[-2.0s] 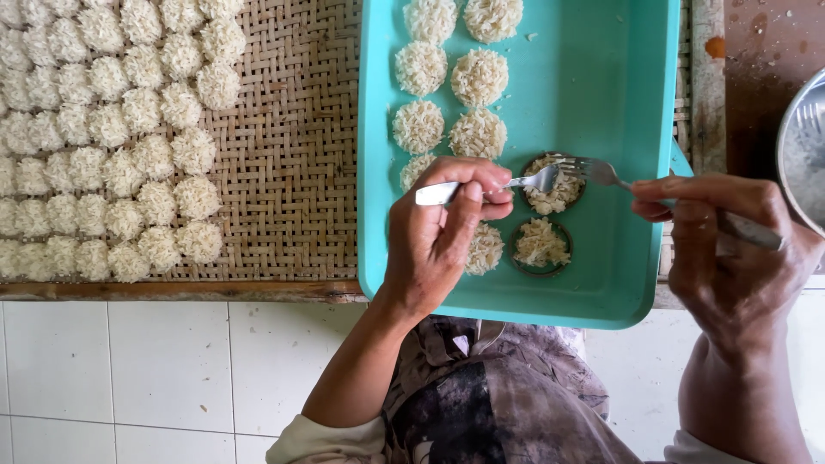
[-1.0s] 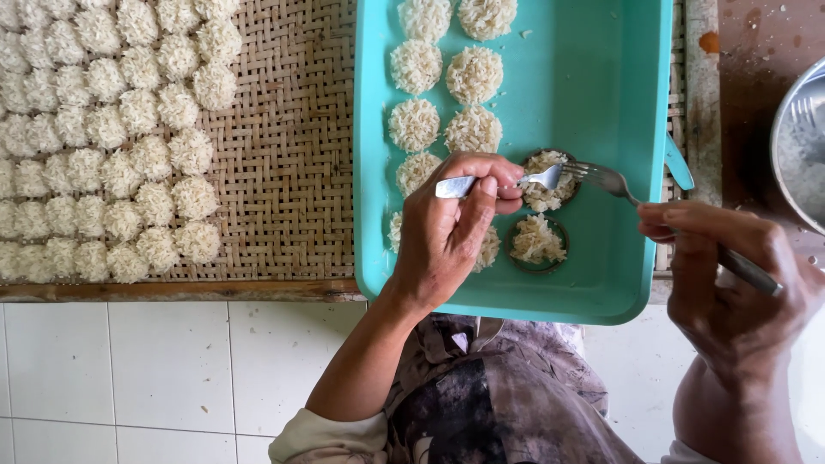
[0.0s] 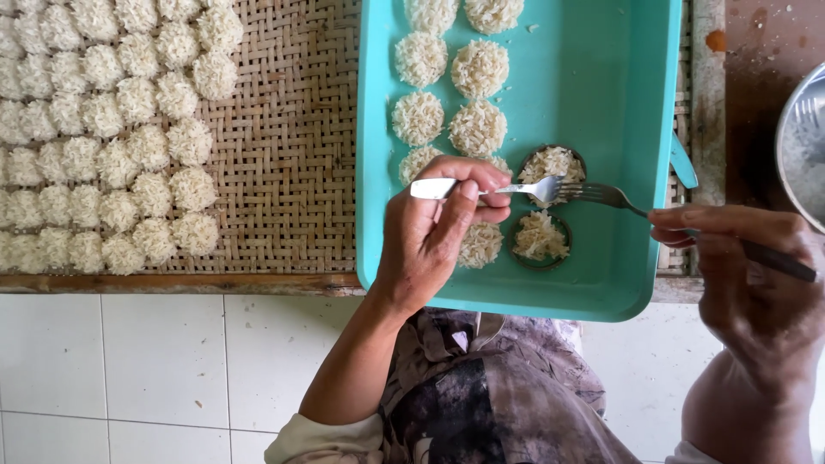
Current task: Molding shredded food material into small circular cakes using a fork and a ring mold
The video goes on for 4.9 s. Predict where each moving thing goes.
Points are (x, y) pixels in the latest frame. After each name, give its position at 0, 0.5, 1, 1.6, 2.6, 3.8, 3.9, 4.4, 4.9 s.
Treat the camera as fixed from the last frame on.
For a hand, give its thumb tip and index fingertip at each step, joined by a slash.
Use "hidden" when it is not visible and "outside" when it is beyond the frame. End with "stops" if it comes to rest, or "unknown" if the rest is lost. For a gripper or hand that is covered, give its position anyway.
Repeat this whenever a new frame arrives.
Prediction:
shiny metal fork: (490, 189) (471, 191) (483, 201) (474, 195) (437, 196) (465, 201) (467, 201) (468, 197) (491, 194)
darker metal fork: (678, 227) (675, 219) (664, 223) (659, 230) (609, 229) (674, 195) (678, 200) (691, 209) (650, 222)
left hand: (475, 188)/(492, 187) (454, 193)/(473, 191) (472, 202)/(486, 202) (456, 198)/(477, 192) (426, 198)/(443, 193) (458, 202)/(468, 200) (458, 202)/(470, 200) (458, 198)/(472, 196) (481, 196)/(497, 195)
right hand: (714, 238)/(712, 216) (703, 223)/(702, 203) (694, 232)/(697, 220) (675, 232)/(680, 228) (625, 220)/(624, 223) (711, 188)/(703, 180) (709, 197)/(701, 185) (725, 215)/(714, 201) (667, 226)/(670, 222)

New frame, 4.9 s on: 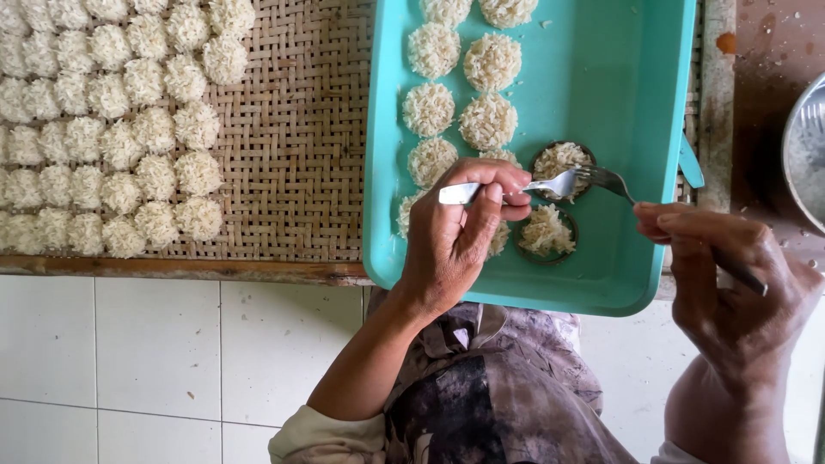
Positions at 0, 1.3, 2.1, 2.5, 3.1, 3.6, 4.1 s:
shiny metal fork: (511, 188) (487, 185) (481, 196) (490, 175) (481, 214) (486, 235) (506, 240)
darker metal fork: (663, 224) (700, 222) (688, 223) (682, 195) (680, 271) (680, 261) (655, 271)
left hand: (501, 190)/(515, 190) (464, 189)/(487, 179) (464, 198)/(481, 192) (475, 179)/(491, 167) (462, 219)/(477, 214) (473, 240)/(484, 238) (496, 242)/(506, 242)
right hand: (679, 230)/(684, 225) (745, 230)/(744, 214) (719, 229)/(719, 208) (709, 196)/(712, 186) (712, 278)/(721, 260) (713, 255)/(704, 251) (670, 269)/(661, 264)

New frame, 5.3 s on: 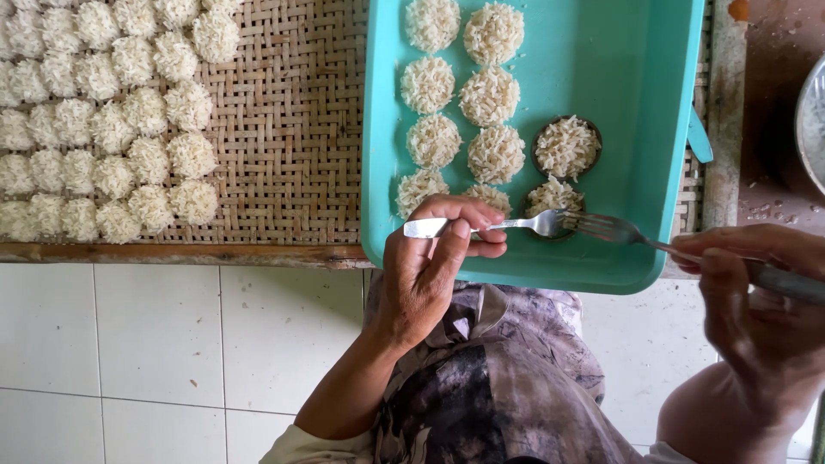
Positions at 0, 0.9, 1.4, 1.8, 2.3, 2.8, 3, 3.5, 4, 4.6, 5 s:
shiny metal fork: (491, 226) (495, 226) (496, 227) (494, 231) (474, 226) (478, 213) (482, 215) (484, 210) (477, 216) (486, 217) (467, 227)
darker metal fork: (690, 258) (693, 278) (673, 266) (678, 258) (661, 234) (680, 250) (668, 249) (679, 253) (674, 248) stops
left hand: (468, 227)/(484, 226) (481, 228)/(493, 227) (480, 229)/(494, 227) (477, 235)/(491, 232) (460, 229)/(474, 229) (466, 217)/(479, 215) (469, 217)/(482, 216) (472, 212)/(486, 211) (464, 218)/(476, 216) (475, 218)/(488, 218) (452, 231)/(468, 226)
right hand: (705, 252)/(702, 240) (704, 276)/(722, 253) (683, 257)/(702, 246) (692, 258)/(711, 241) (673, 236)/(691, 229) (692, 269)/(713, 257) (676, 256)/(694, 250) (701, 257)/(711, 253) (691, 251)/(702, 253) (686, 270)/(697, 252) (682, 251)/(703, 244)

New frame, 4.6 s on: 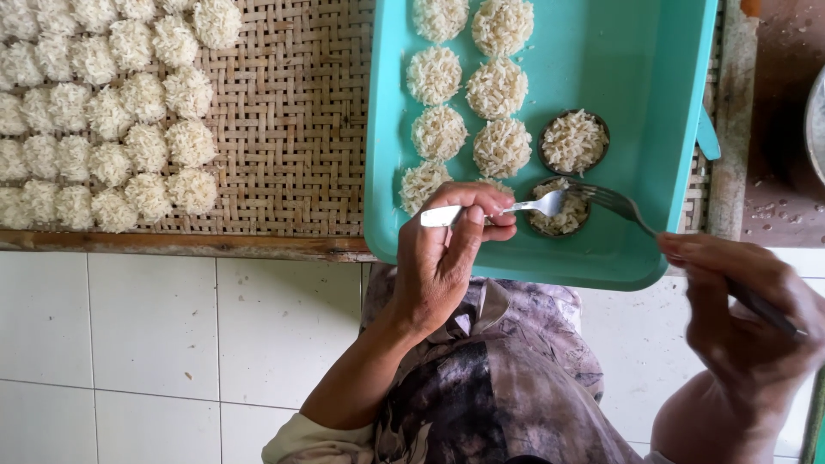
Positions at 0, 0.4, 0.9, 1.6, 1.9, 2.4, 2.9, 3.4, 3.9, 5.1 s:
shiny metal fork: (495, 210) (476, 220) (476, 216) (472, 216) (467, 222) (458, 217) (464, 223) (470, 223) (478, 230) (473, 229)
darker metal fork: (679, 253) (678, 247) (668, 240) (657, 257) (666, 253) (667, 247) (652, 261) (685, 267) (672, 267) (709, 245)
left hand: (483, 211)/(496, 212) (461, 223)/(477, 219) (468, 220)/(477, 218) (464, 219)/(476, 218) (457, 226)/(471, 224) (442, 224)/(457, 217) (452, 228)/(467, 224) (461, 228)/(472, 225) (466, 233)/(480, 233) (465, 233)/(476, 231)
right hand: (691, 267)/(703, 249) (688, 249)/(710, 242) (680, 250)/(691, 247) (678, 292)/(684, 254) (682, 264)/(688, 247) (678, 254)/(694, 244) (674, 270)/(674, 250) (701, 271)/(702, 252) (688, 278)/(693, 257) (737, 257)/(738, 244)

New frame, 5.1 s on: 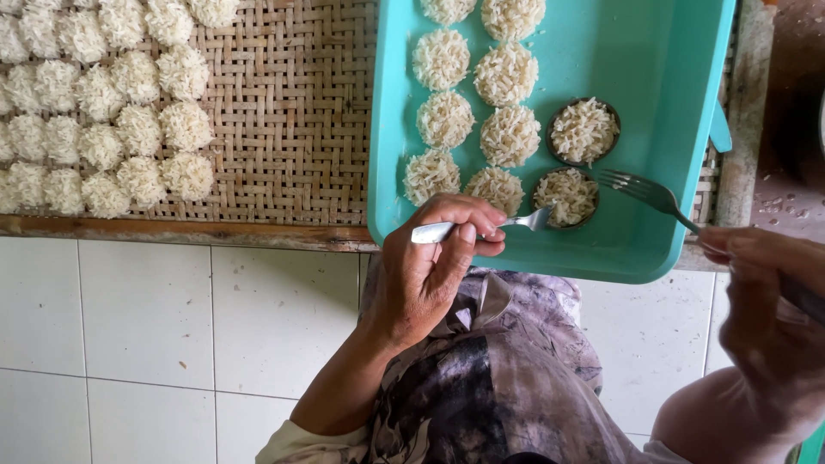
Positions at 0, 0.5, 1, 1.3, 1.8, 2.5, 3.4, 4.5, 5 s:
shiny metal fork: (483, 226) (486, 225) (485, 226) (483, 224) (491, 227) (470, 219) (482, 222) (452, 129) (428, 23)
darker metal fork: (715, 242) (682, 238) (683, 253) (684, 260) (700, 268) (680, 250) (710, 248) (402, 179) (368, 70)
left hand: (475, 230)/(485, 227) (470, 230)/(483, 228) (477, 231)/(487, 228) (475, 228)/(488, 228) (477, 232)/(489, 230) (452, 224)/(469, 218) (472, 225)/(483, 223) (434, 147)/(465, 118) (389, 19)/outside
right hand: (743, 255)/(746, 242) (697, 250)/(713, 237) (696, 265)/(708, 253) (704, 277)/(706, 264) (726, 283)/(721, 261) (696, 255)/(698, 237) (739, 261)/(736, 242) outside unknown

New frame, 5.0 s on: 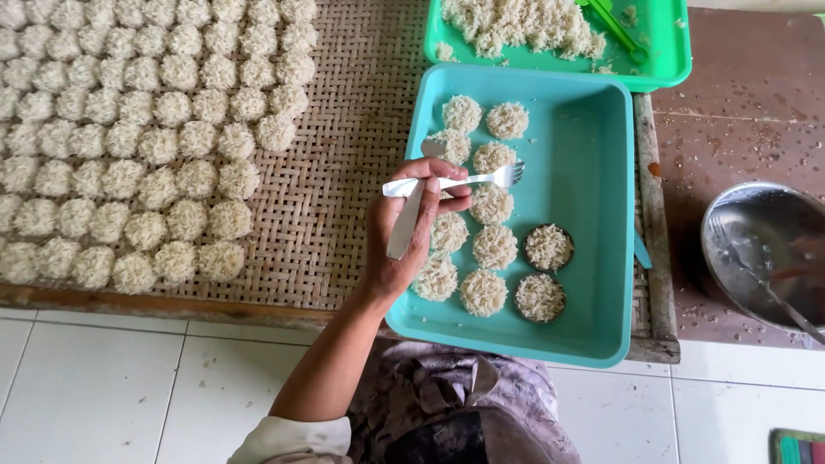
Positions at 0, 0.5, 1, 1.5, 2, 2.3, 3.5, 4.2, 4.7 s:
shiny metal fork: (454, 182) (457, 116) (448, 131) (448, 133) (447, 132) (450, 134) (454, 130) (454, 132) (453, 139)
darker metal fork: (416, 200) (404, 125) (414, 142) (419, 148) (420, 144) (425, 144) (427, 138) (424, 139) (422, 144)
small clump of sticky rice: hidden hidden hidden hidden (606, 37) (608, 44) (630, 50) (623, 48) (606, 201)
left hand: (435, 177)/(456, 171) (429, 110)/(445, 105) (434, 130)/(447, 124) (432, 134)/(447, 129) (434, 133)/(445, 128) (438, 133)/(451, 128) stops

